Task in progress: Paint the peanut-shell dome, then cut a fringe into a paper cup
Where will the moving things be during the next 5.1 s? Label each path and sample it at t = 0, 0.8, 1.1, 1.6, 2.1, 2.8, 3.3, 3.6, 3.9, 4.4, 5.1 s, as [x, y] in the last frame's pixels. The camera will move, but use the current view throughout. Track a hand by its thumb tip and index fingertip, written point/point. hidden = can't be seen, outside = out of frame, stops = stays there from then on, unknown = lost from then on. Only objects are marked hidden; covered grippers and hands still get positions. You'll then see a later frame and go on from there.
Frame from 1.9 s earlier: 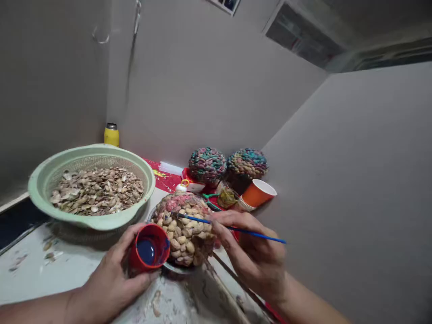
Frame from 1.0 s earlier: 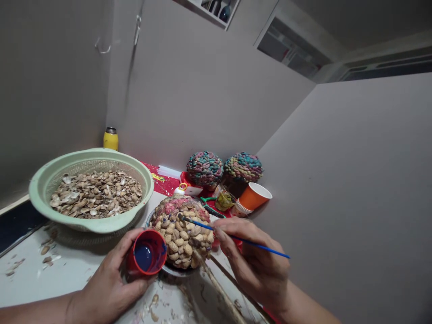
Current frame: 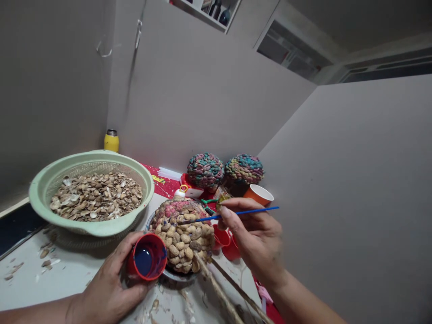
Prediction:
small red cup of blue paint: [148, 257] [150, 268] [152, 265] [149, 255] [147, 253] [143, 253] [142, 253] [141, 253] [141, 252] [141, 252] [144, 258]
thin blue paintbrush: [228, 215] [184, 267] [213, 254] [214, 224] [213, 225] [193, 216] [197, 219] [192, 223] [185, 230] [197, 234] [195, 257]
left hand: [147, 273]/[147, 238] [152, 285]/[151, 243] [149, 279]/[149, 238] [150, 269]/[148, 236] [146, 265]/[146, 234] [139, 269]/[140, 235] [138, 267]/[139, 234] [139, 265]/[140, 233] [136, 266]/[139, 234] [138, 265]/[140, 233] [138, 272]/[142, 238]
right hand: [222, 207]/[221, 207] [174, 275]/[162, 279] [200, 255]/[191, 257] [203, 225]/[199, 222] [204, 228]/[199, 223] [189, 219]/[176, 216] [191, 223]/[178, 218] [187, 227]/[175, 221] [183, 232]/[170, 228] [189, 235]/[175, 236] [184, 262]/[166, 262]

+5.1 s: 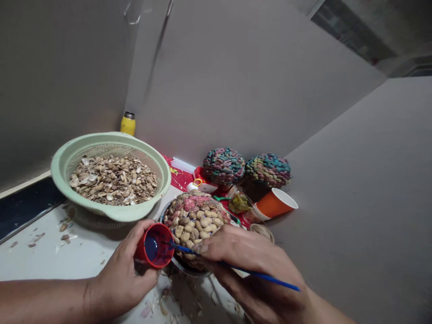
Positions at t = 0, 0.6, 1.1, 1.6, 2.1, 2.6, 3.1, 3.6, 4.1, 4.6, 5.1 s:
small red cup of blue paint: [157, 247] [163, 257] [157, 244] [156, 243] [156, 243] [155, 243] [160, 258] [160, 251] [159, 249] stops
thin blue paintbrush: [229, 265] [221, 271] [226, 234] [227, 234] [242, 235] [234, 239] [205, 273] [255, 249] [250, 240] [233, 245] [280, 238]
left hand: [150, 259]/[156, 227] [158, 269]/[161, 234] [159, 254]/[155, 224] [151, 256]/[154, 226] [150, 255]/[153, 224] [151, 256]/[153, 225] [151, 271]/[157, 234] [156, 264]/[157, 229] unknown
right hand: [212, 266]/[195, 265] [213, 280]/[195, 277] [215, 233]/[209, 230] [219, 235]/[211, 231] [223, 234]/[215, 229] [225, 242]/[215, 236] [193, 278]/[178, 286] [233, 246]/[231, 247] [231, 238]/[224, 234] [229, 245]/[220, 244] [254, 234]/[253, 232]

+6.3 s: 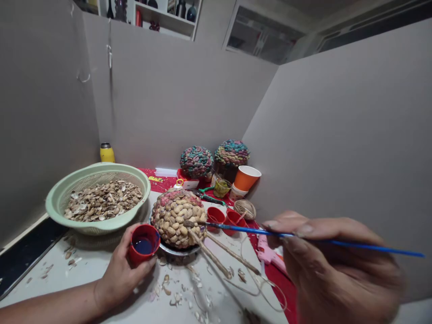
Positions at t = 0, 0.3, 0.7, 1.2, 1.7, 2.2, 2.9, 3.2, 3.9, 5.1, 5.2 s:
small red cup of blue paint: [144, 245] [146, 249] [151, 268] [157, 269] [165, 272] [174, 261] [164, 238] [160, 242] [159, 243] [163, 246] [164, 247]
thin blue paintbrush: [304, 238] [283, 307] [199, 309] [172, 303] [181, 291] [195, 275] [223, 195] [214, 196] [215, 198] [214, 216] [212, 214]
left hand: [151, 253]/[144, 230] [152, 256]/[145, 231] [155, 278]/[153, 245] [158, 286]/[162, 246] [163, 290]/[169, 251] [173, 279]/[176, 235] [169, 256]/[160, 221] [162, 255]/[153, 225] [158, 256]/[149, 228] [160, 259]/[155, 227] [161, 258]/[157, 227]
right hand: [279, 233]/[297, 236] [255, 294]/[261, 302] [194, 310]/[179, 306] [182, 304]/[169, 312] [184, 290]/[174, 294] [194, 274]/[182, 275] [223, 191]/[218, 197] [215, 191]/[211, 198] [217, 193]/[213, 200] [208, 221]/[204, 218] [209, 218]/[203, 218]

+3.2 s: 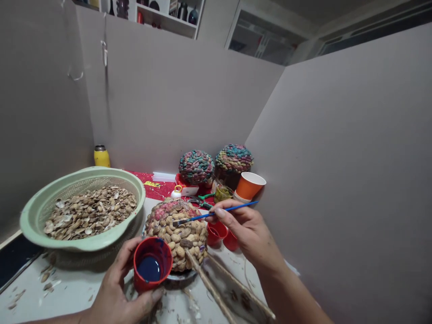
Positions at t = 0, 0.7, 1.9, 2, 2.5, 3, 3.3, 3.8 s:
small red cup of blue paint: [152, 264] [151, 264] [155, 270] [155, 272] [156, 279] [156, 274] [155, 271] [152, 259]
thin blue paintbrush: [215, 213] [216, 215] [215, 243] [213, 240] [193, 252] [189, 262] [187, 251] [188, 261]
left hand: [153, 281]/[144, 242] [150, 281]/[140, 245] [150, 285]/[145, 247] [152, 285]/[148, 248] [158, 291]/[148, 249] [157, 286]/[148, 247] [155, 283]/[147, 244] [153, 273]/[144, 238]
right hand: [216, 209]/[212, 214] [219, 210]/[214, 216] [209, 248]/[203, 246] [209, 244]/[201, 245] [182, 259]/[173, 263] [176, 267]/[170, 275] [176, 259]/[172, 267] [179, 264]/[172, 270]

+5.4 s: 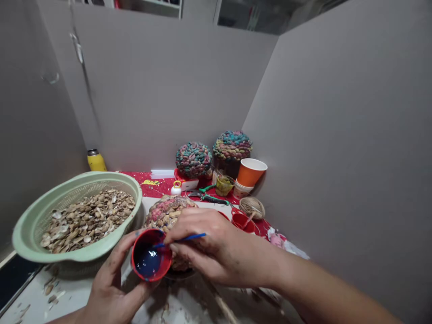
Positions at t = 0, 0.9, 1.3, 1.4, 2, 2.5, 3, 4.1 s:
small red cup of blue paint: [151, 256] [154, 258] [157, 262] [157, 264] [157, 265] [154, 258] [152, 253] [153, 262]
thin blue paintbrush: [179, 240] [176, 251] [177, 248] [173, 252] [179, 254] [192, 226] [204, 222] [214, 210]
left hand: [149, 268]/[137, 236] [150, 273]/[139, 242] [152, 278]/[140, 246] [152, 279]/[141, 246] [153, 280]/[141, 247] [157, 274]/[145, 241] [155, 267]/[142, 238] [150, 277]/[137, 246]
right hand: [170, 248]/[164, 255] [167, 254]/[164, 263] [165, 255]/[164, 263] [163, 260]/[160, 262] [170, 256]/[166, 266] [186, 226]/[184, 231] [205, 212]/[205, 219] [216, 204]/[212, 212]

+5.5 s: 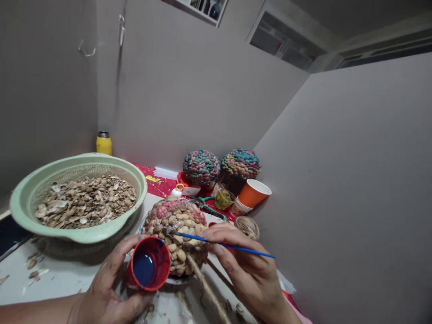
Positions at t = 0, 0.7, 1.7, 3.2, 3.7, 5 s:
small red cup of blue paint: [149, 265] [147, 260] [152, 267] [149, 244] [149, 250] [151, 266]
thin blue paintbrush: [219, 244] [234, 238] [225, 272] [236, 218] [231, 219] [243, 221]
left hand: [143, 280]/[138, 241] [140, 275]/[134, 237] [147, 278]/[144, 242] [149, 259]/[139, 226] [149, 264]/[142, 230] [145, 282]/[140, 244]
right hand: [215, 246]/[209, 242] [224, 240]/[217, 237] [218, 279]/[211, 276] [235, 215]/[227, 220] [231, 216]/[226, 221] [237, 219]/[230, 223]

